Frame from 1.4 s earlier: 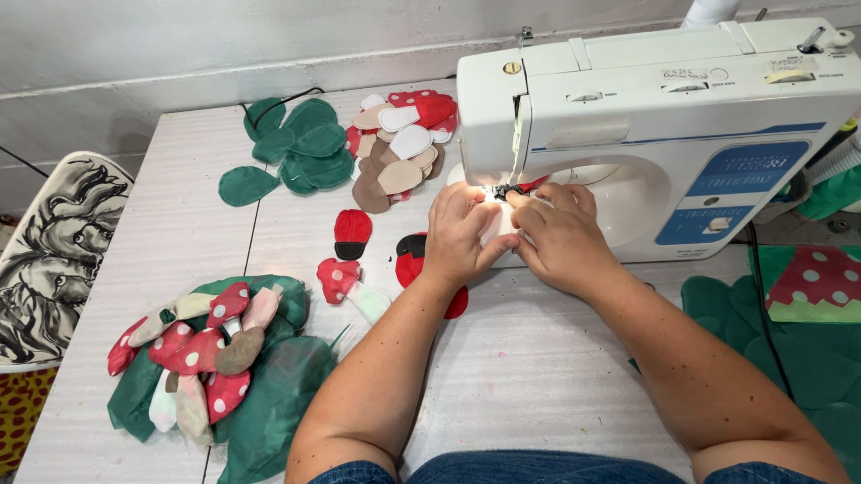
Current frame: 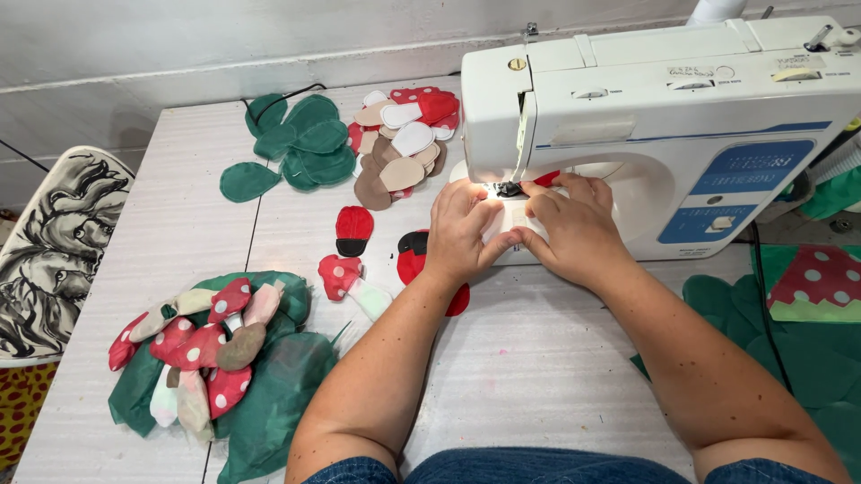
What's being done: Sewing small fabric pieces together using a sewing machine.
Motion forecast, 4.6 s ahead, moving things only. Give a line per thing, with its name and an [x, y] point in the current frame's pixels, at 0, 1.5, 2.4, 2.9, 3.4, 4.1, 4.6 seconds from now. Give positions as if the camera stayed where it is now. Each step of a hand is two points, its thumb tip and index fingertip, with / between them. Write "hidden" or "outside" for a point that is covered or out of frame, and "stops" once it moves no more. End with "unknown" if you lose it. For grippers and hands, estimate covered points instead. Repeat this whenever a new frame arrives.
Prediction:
right hand: [519, 231]/[534, 217] [515, 234]/[529, 221] [511, 237]/[524, 223] [509, 240]/[518, 225] [503, 243]/[514, 227] [547, 219]/[553, 200] [551, 220]/[569, 179]

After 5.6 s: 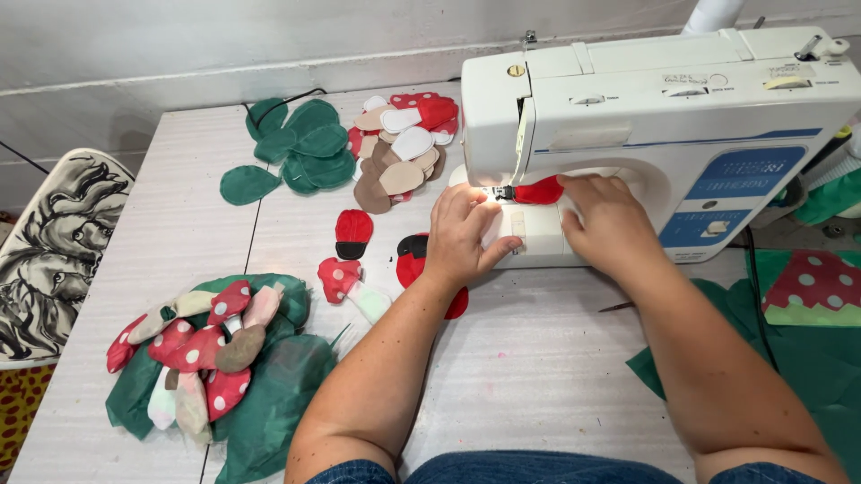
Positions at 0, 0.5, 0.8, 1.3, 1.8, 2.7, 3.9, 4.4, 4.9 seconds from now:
left hand: [519, 239]/[494, 211] [544, 252]/[518, 216] [552, 262]/[527, 208] [544, 263]/[530, 225] [538, 246]/[523, 241] [488, 247]/[484, 248] [473, 254]/[473, 251] [470, 252]/[470, 250] [467, 247]/[467, 246]
right hand: [565, 215]/[562, 185] [549, 179]/[558, 185] [551, 175]/[554, 182] [558, 176]/[561, 183] [545, 197]/[543, 192] [522, 220]/[516, 215] [520, 224]/[513, 217] [520, 231]/[515, 225] [514, 233]/[511, 228]

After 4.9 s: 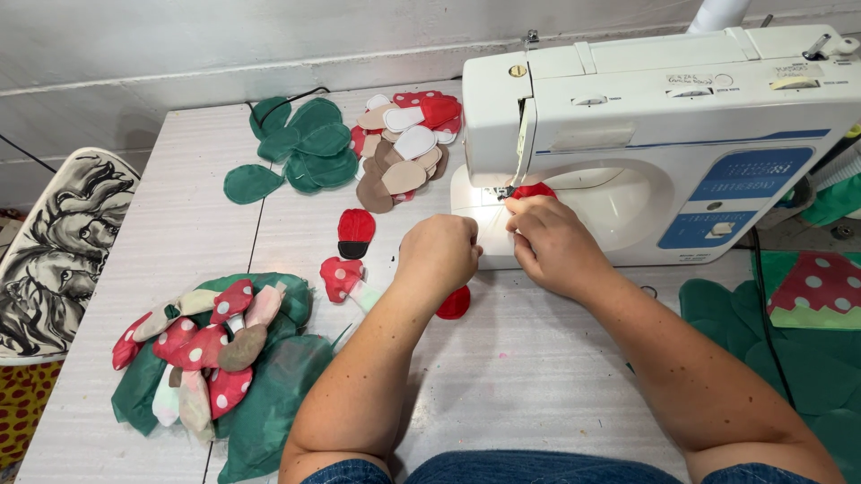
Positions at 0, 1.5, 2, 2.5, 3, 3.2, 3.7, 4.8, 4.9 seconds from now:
left hand: [467, 248]/[467, 247] [462, 248]/[460, 247] [478, 231]/[476, 235] [464, 218]/[463, 228] stops
right hand: [514, 234]/[512, 229] [506, 238]/[511, 237] [507, 239]/[510, 237] [509, 244]/[511, 239] [644, 251]/[674, 274] [672, 233]/[692, 246] [667, 239]/[703, 265] [534, 140]/[518, 138] [520, 140]/[508, 143]

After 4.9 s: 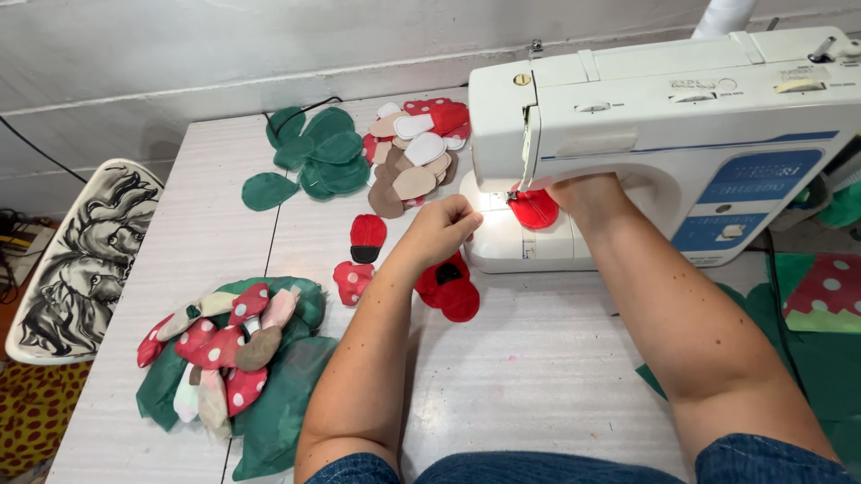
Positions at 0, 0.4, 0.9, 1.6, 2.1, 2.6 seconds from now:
left hand: [478, 220]/[471, 231] [478, 220]/[472, 231] [481, 219]/[476, 225] [499, 236]/[488, 240] stops
right hand: [527, 143]/[516, 147] [519, 199]/[549, 185] [533, 185]/[552, 182] [567, 220]/[573, 224] [540, 187]/[541, 199] [674, 183]/[638, 186]

